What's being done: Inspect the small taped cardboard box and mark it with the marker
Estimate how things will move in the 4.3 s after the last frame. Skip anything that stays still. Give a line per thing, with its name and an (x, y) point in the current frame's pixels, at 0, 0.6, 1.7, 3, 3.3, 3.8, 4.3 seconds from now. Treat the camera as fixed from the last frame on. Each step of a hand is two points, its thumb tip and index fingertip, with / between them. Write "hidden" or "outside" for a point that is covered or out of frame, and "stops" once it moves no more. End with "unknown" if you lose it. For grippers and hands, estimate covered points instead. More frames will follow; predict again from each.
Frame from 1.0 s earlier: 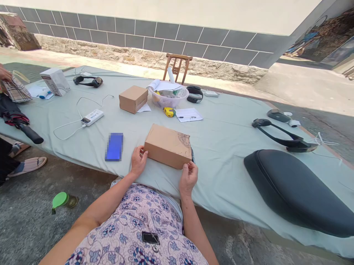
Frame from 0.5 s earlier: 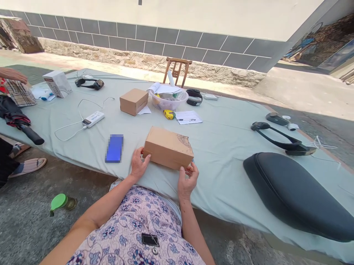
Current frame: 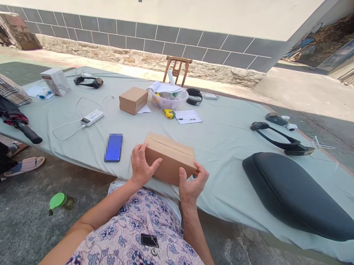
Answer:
small taped cardboard box with black scribbles: (169, 158) (168, 153) (169, 146) (163, 151) (164, 149) (171, 151) (175, 151)
left hand: (160, 158)/(147, 144) (158, 156)/(148, 150) (167, 169)/(165, 153) (165, 169)/(144, 141) (164, 167)/(143, 141) (152, 158)/(152, 146) (170, 177)/(150, 147)
right hand: (182, 168)/(195, 163) (179, 163)/(186, 163) (173, 166)/(176, 163) (178, 168)/(180, 166) (171, 169)/(176, 165) (173, 173)/(177, 173) (176, 169)/(181, 170)

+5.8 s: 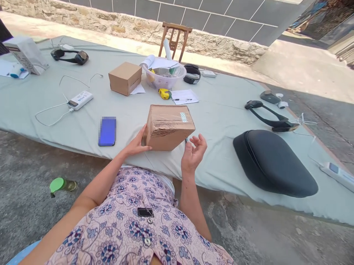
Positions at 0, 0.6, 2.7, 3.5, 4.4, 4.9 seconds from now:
small taped cardboard box with black scribbles: (169, 128) (171, 123) (175, 121) stops
black marker pen: (186, 142) (186, 142) (186, 142) (207, 143) (200, 145) (216, 141)
left hand: (151, 148)/(147, 125) (160, 125)/(154, 104) (164, 130)/(158, 112) (154, 142)/(153, 129) stops
right hand: (187, 143)/(195, 134) (183, 133)/(188, 123) (328, 193)/(253, 168) (197, 145)/(207, 140) (197, 145)/(197, 143) (209, 145)/(214, 139)

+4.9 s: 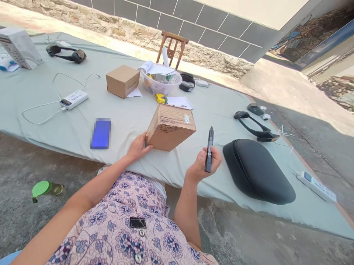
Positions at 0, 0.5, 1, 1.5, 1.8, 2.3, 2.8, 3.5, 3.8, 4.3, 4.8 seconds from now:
small taped cardboard box with black scribbles: (170, 127) (173, 128) (184, 129) (184, 129) (184, 129) (184, 129) (184, 129) (184, 129) (184, 129) (177, 130) (158, 129)
black marker pen: (210, 149) (184, 149) (187, 149) stops
smartphone with blue screen: (101, 133) (101, 133) (101, 133) (111, 133) (118, 133) (156, 136) (160, 139) (112, 132) (108, 133) (105, 135) (105, 135)
left hand: (150, 146)/(148, 132) (146, 147)/(148, 135) (94, 129)/(91, 131) (103, 131)/(104, 131) (110, 132)/(108, 131) (143, 138)/(140, 134) (148, 142)/(145, 138) (105, 130)/(102, 131) (104, 128)/(100, 127) (166, 130)/(163, 111) (131, 125)/(135, 121)
right hand: (202, 152)/(207, 147) (174, 150)/(179, 146) (184, 151)/(186, 147) (188, 153)/(191, 149) (192, 154)/(195, 150) (170, 160)/(163, 151) (159, 164)/(156, 155) (172, 155)/(169, 152) (177, 153)/(179, 148) (168, 151)/(179, 143) (172, 147)/(175, 140)

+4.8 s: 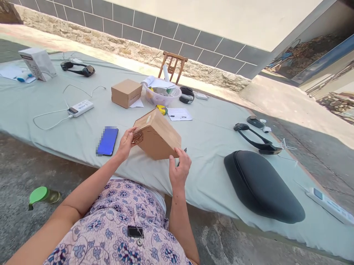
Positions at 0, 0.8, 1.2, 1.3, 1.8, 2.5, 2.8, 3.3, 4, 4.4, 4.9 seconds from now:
small taped cardboard box with black scribbles: (157, 135) (157, 140) (159, 139) (161, 138) (166, 137) (167, 141) (164, 140) (163, 141) (164, 144) (162, 135) (156, 133)
left hand: (133, 132)/(137, 129) (152, 140)/(142, 129) (147, 132)/(141, 124) (147, 133)/(150, 130) (153, 148)/(155, 140) (145, 148)/(148, 135) (154, 160)/(150, 137) (150, 161)/(149, 139) (145, 161)/(144, 140) (147, 151)/(143, 135) (136, 147)/(138, 144)
right hand: (172, 156)/(174, 148) (161, 145)/(168, 146) (166, 156)/(161, 151) (157, 158)/(153, 148) (158, 153)/(155, 147) (156, 158)/(153, 155) (158, 156)/(155, 156) (174, 145)/(180, 140) (190, 144)/(186, 142) (154, 152)/(171, 141) (155, 156)/(156, 153)

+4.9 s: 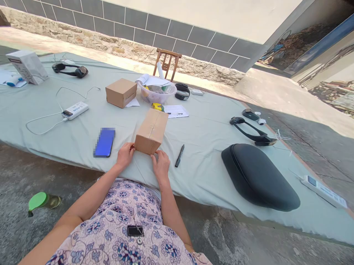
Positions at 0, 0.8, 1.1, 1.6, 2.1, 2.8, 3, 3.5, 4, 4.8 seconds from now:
small taped cardboard box with black scribbles: (152, 132) (158, 136) (158, 137) (161, 144) (159, 146) (154, 147) (154, 147) (156, 151) stops
left hand: (133, 147)/(136, 144) (146, 152)/(142, 145) (152, 154)/(140, 144) (144, 150)/(140, 144) (141, 148)/(136, 145) (133, 141)/(131, 142) (134, 142)/(132, 143) (139, 148)/(136, 140) (144, 153)/(131, 146) (132, 140)/(131, 140)
right hand: (153, 155)/(154, 152) (165, 153)/(170, 151) (158, 154)/(168, 152) (162, 155)/(161, 148) (150, 154)/(148, 151) (178, 155)/(176, 151) (182, 156)/(180, 151) (189, 153)/(183, 153) (159, 154)/(182, 145) (178, 155)/(178, 150)

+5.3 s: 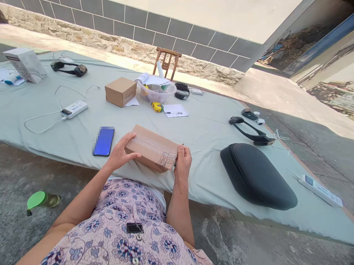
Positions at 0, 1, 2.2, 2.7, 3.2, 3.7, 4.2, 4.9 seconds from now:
small taped cardboard box with black scribbles: (153, 149) (153, 146) (150, 142) (150, 141) (149, 139) (154, 138) stops
left hand: (141, 153)/(135, 134) (146, 150)/(134, 134) (134, 144)/(129, 135) (148, 149)/(135, 136) (139, 143)/(134, 133) (151, 156)/(147, 142) (147, 157)/(147, 143) (140, 158)/(140, 144)
right hand: (181, 144)/(176, 149) (162, 154)/(176, 144) (170, 153)/(173, 146) (153, 151)/(171, 145) (159, 158)/(162, 150) (158, 154)/(159, 149) (172, 153)/(169, 152) (168, 156)/(169, 152)

